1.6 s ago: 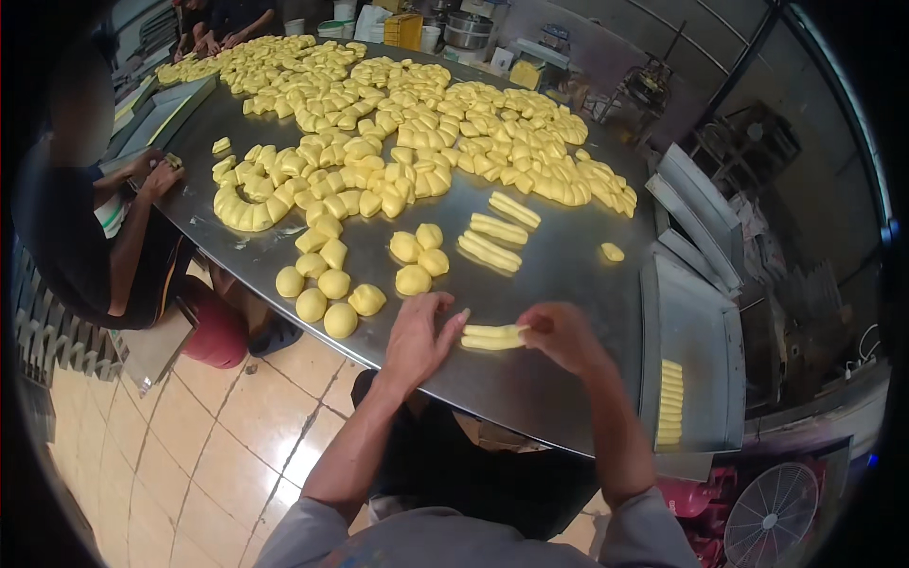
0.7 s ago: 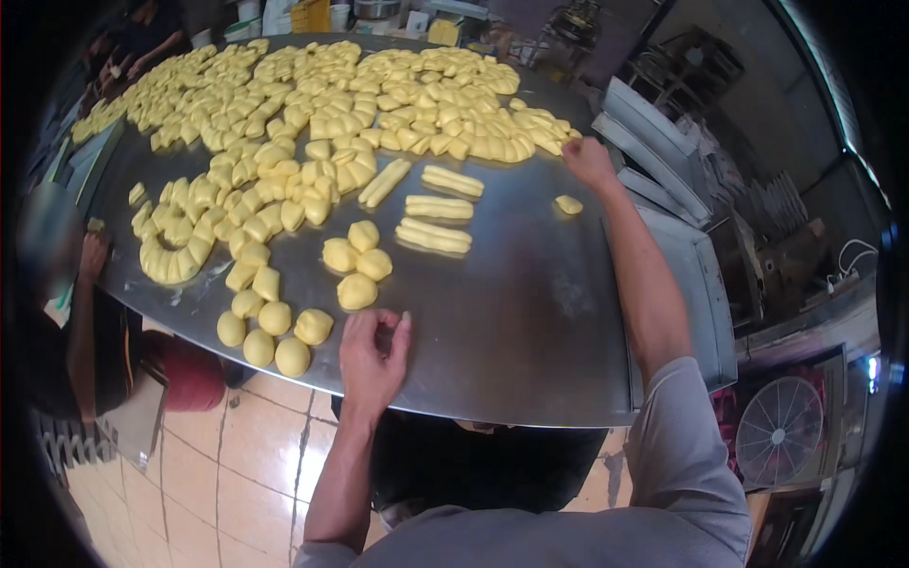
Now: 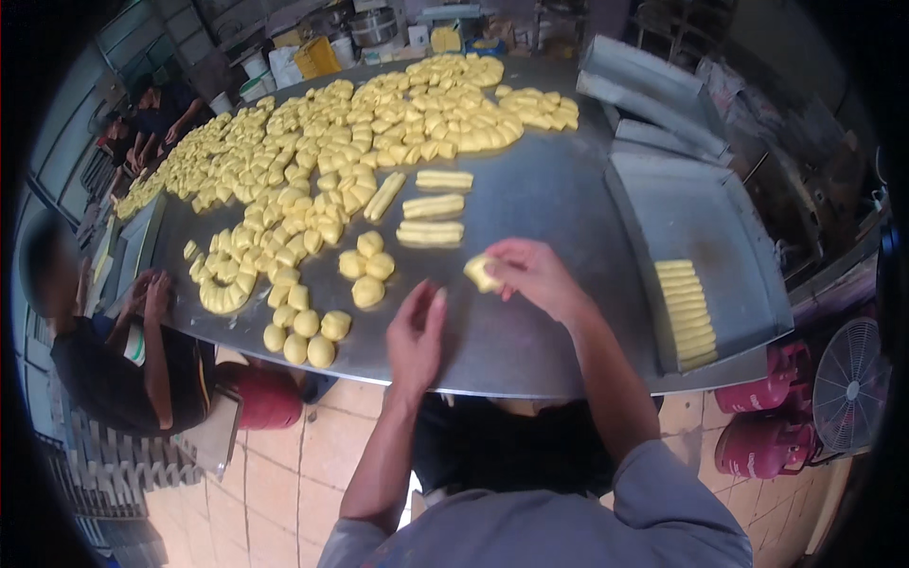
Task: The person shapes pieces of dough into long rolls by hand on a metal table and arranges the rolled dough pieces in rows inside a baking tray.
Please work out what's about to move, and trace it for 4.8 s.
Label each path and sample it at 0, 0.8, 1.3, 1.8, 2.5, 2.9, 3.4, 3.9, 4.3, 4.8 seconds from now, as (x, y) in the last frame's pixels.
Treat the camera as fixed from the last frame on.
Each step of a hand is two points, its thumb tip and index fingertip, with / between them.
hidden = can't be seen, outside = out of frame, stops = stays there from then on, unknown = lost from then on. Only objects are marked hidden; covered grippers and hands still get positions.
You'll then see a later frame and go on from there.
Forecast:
yellow dough piece: (483, 273) (503, 314) (481, 340) (472, 341) (466, 341) (461, 342) (462, 345) (461, 338) stops
left hand: (439, 296)/(427, 282) (506, 308)/(509, 303) (474, 314)/(485, 316) (457, 343)/(426, 319) (442, 334)/(408, 328) (452, 361)/(411, 335) (451, 344)/(410, 334) (445, 352)/(406, 335) (447, 339)/(406, 328) (454, 334)/(408, 329)
right hand: (494, 257)/(492, 252) (511, 316)/(507, 296) (495, 322)/(493, 313) (483, 334)/(496, 280) (482, 310)/(507, 266) (484, 336)/(492, 319) (462, 338)/(472, 273) (492, 332)/(497, 266) (463, 331)/(483, 262) (463, 325)/(484, 264)

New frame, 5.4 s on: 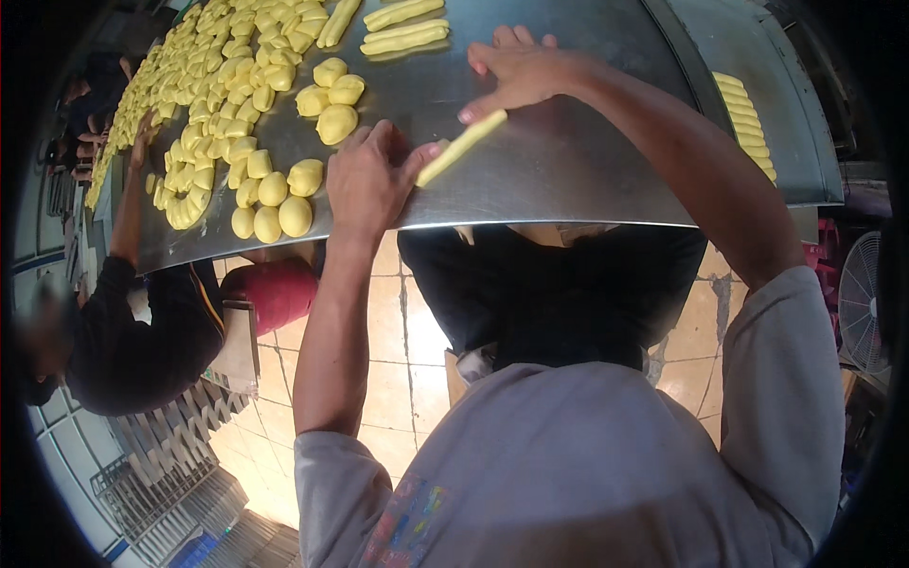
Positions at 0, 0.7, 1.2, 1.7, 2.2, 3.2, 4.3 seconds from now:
yellow dough piece: (460, 146) (451, 137) (429, 89) stops
yellow dough ball: (305, 177) (305, 177) (305, 177) (311, 182) (449, 88) (544, 85) (484, 81)
left hand: (443, 152)/(398, 154) (424, 166)/(413, 154) (417, 125)/(391, 116) (437, 132)/(426, 130) (423, 103)/(444, 90) (509, 71)/(502, 61) (486, 80)/(479, 60)
right hand: (471, 118)/(484, 69) (488, 114)/(474, 102) (510, 83)/(498, 65) (324, 180)/(302, 171) (466, 107)/(441, 62) (554, 87)/(537, 70) (504, 72)/(493, 69)

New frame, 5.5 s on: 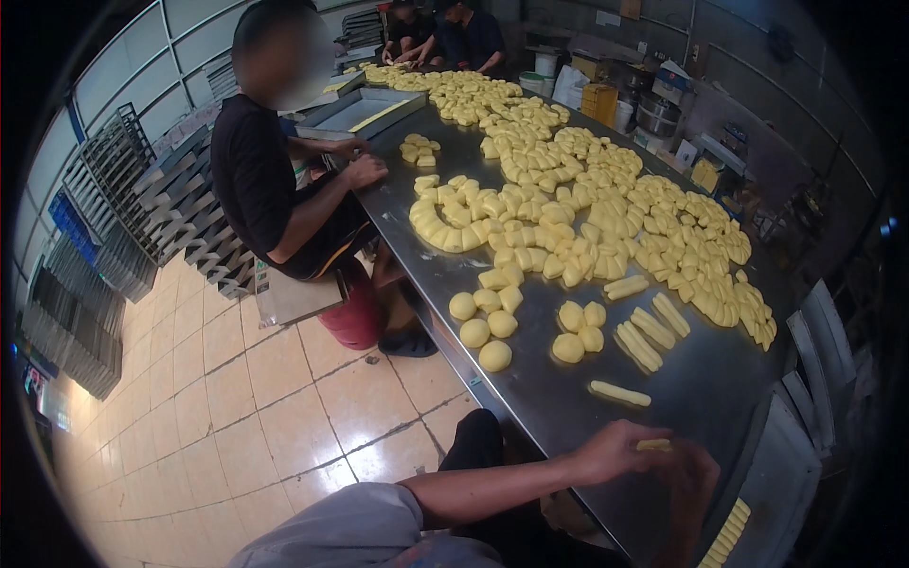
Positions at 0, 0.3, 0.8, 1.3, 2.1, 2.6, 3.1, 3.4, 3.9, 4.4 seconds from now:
yellow dough ball: (653, 444) (636, 455) (610, 470) (607, 460) (602, 451) stops
left hand: (662, 456)/(668, 431) (656, 461)/(656, 447) (601, 455)/(592, 429) (585, 456)/(578, 419) (584, 422)/(564, 405) (591, 436)/(571, 409) (592, 457)/(584, 411) (583, 456)/(577, 418) (589, 446)/(574, 416) (597, 444)/(583, 408)
right hand: (666, 456)/(673, 442) (662, 454)/(666, 446) (624, 476)/(659, 450) (619, 464)/(661, 435) (632, 457)/(638, 462) (621, 459)/(643, 447) (620, 460)/(658, 423) (619, 464)/(651, 426) (601, 449)/(644, 414) (617, 450)/(651, 420)

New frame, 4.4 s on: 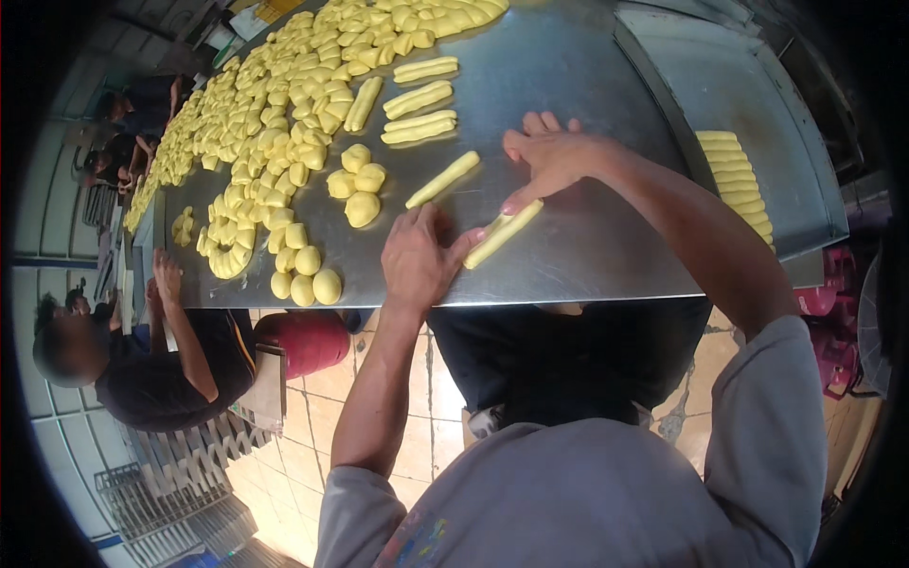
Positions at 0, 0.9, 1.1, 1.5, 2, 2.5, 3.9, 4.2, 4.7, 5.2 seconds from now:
yellow dough piece: (443, 179) (443, 179) (443, 179) (447, 183) (465, 196) (461, 191) (459, 193) (448, 176) (443, 161) (475, 48)
yellow dough ball: (503, 233) (496, 215) (486, 211) (480, 216) (480, 216) (480, 211) (471, 201) (464, 185) (467, 170) (524, 59)
left hand: (487, 236)/(439, 225) (474, 249)/(462, 230) (462, 246)/(446, 224) (436, 206)/(417, 189) (442, 222)/(440, 211) (446, 232)/(434, 220) (470, 226)/(442, 190) (444, 220)/(430, 190) (428, 194)/(427, 182) (430, 211)/(410, 196)
right hand: (516, 218)/(523, 155) (530, 199)/(520, 186) (526, 196)/(513, 184) (492, 162)/(479, 151) (509, 174)/(499, 165) (518, 181)/(505, 168) (496, 191)/(477, 170) (489, 172)/(473, 152) (488, 127)/(484, 122) (515, 14)/(512, 16)

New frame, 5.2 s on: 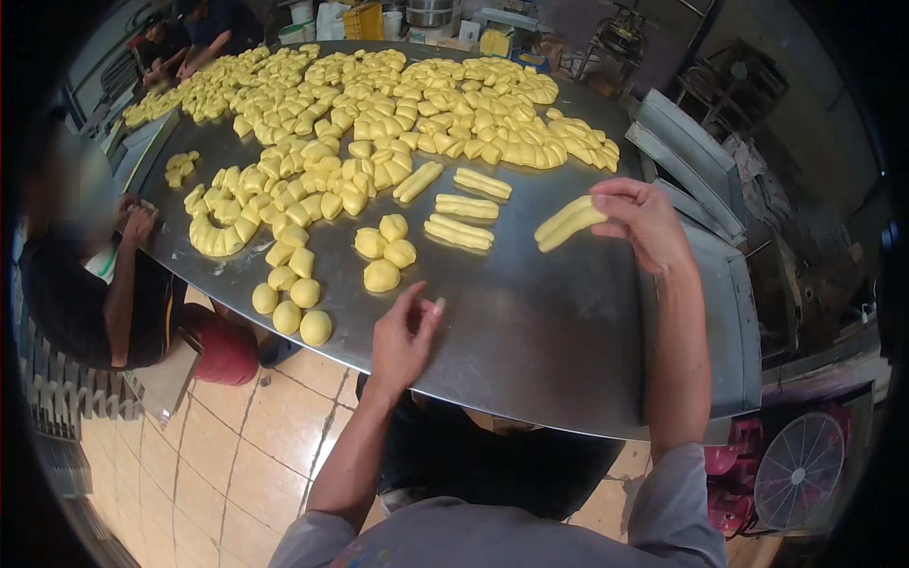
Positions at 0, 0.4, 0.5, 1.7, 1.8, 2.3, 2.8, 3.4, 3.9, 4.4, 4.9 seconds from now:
yellow dough piece: (568, 217) (571, 204) (564, 201) (515, 172) stops
yellow dough ball: (574, 227) (583, 212) (577, 212) (512, 179) stops
yellow dough chunk: (301, 263) (301, 263) (301, 263) (301, 263) (301, 263) (301, 263) (395, 291) (539, 333) (520, 336) (506, 340) (483, 358)
left hand: (439, 307)/(421, 285) (442, 321)/(436, 307) (443, 322)/(438, 309) (436, 339)/(425, 344) (415, 323)/(407, 329) (272, 218)/(268, 219) (324, 257)/(317, 248) (528, 322)/(528, 314) (497, 309)/(520, 317) (506, 344)/(503, 323) (489, 351)/(470, 337)
right hand: (595, 198)/(589, 194) (597, 184)/(593, 183) (594, 182)/(591, 182) (376, 271)/(369, 255) (388, 256)/(384, 240) (496, 343)/(495, 338) (488, 344)/(486, 336) (547, 345)/(559, 321) (531, 338)/(523, 322) (523, 340)/(520, 335) (489, 355)/(496, 319)

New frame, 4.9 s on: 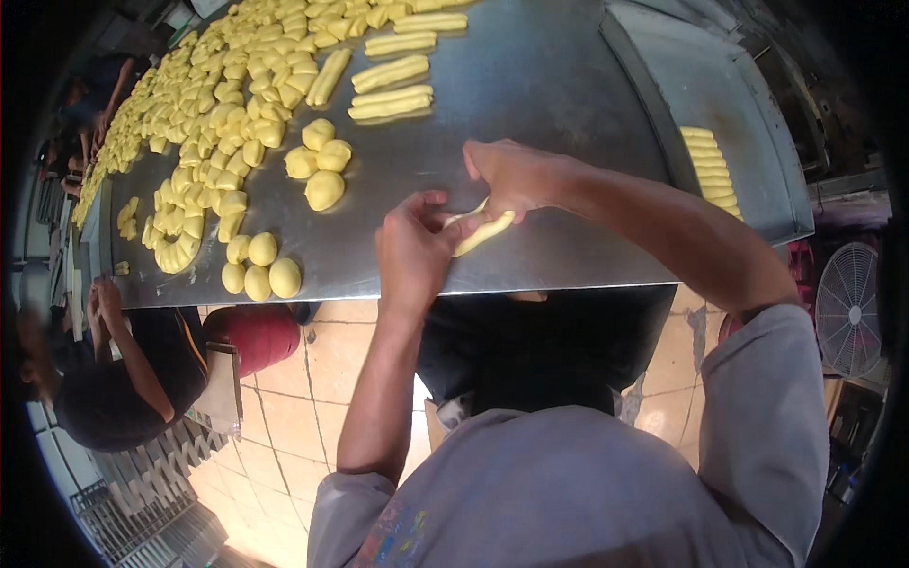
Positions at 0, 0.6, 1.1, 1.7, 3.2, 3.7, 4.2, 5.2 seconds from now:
yellow dough chunk: (480, 230) (484, 226) (485, 217) (473, 220) (475, 210) (430, 172) stops
yellow dough ball: (300, 163) (300, 163) (300, 163) (300, 163) (300, 163) (300, 163) (284, 171) (501, 183)
left hand: (480, 220)/(458, 211) (450, 238)/(398, 224) (478, 233)/(419, 218) (434, 232)/(390, 222) (450, 238)/(442, 222) (313, 163)/(299, 156) (295, 163)/(280, 169) (488, 168)/(495, 163)
right hand: (486, 223)/(483, 180) (520, 210)/(534, 137) (499, 217)/(500, 148) (496, 193)/(512, 131) (512, 203)/(503, 189) (528, 155)/(526, 147) (525, 152)/(526, 150) (511, 187)/(504, 165)

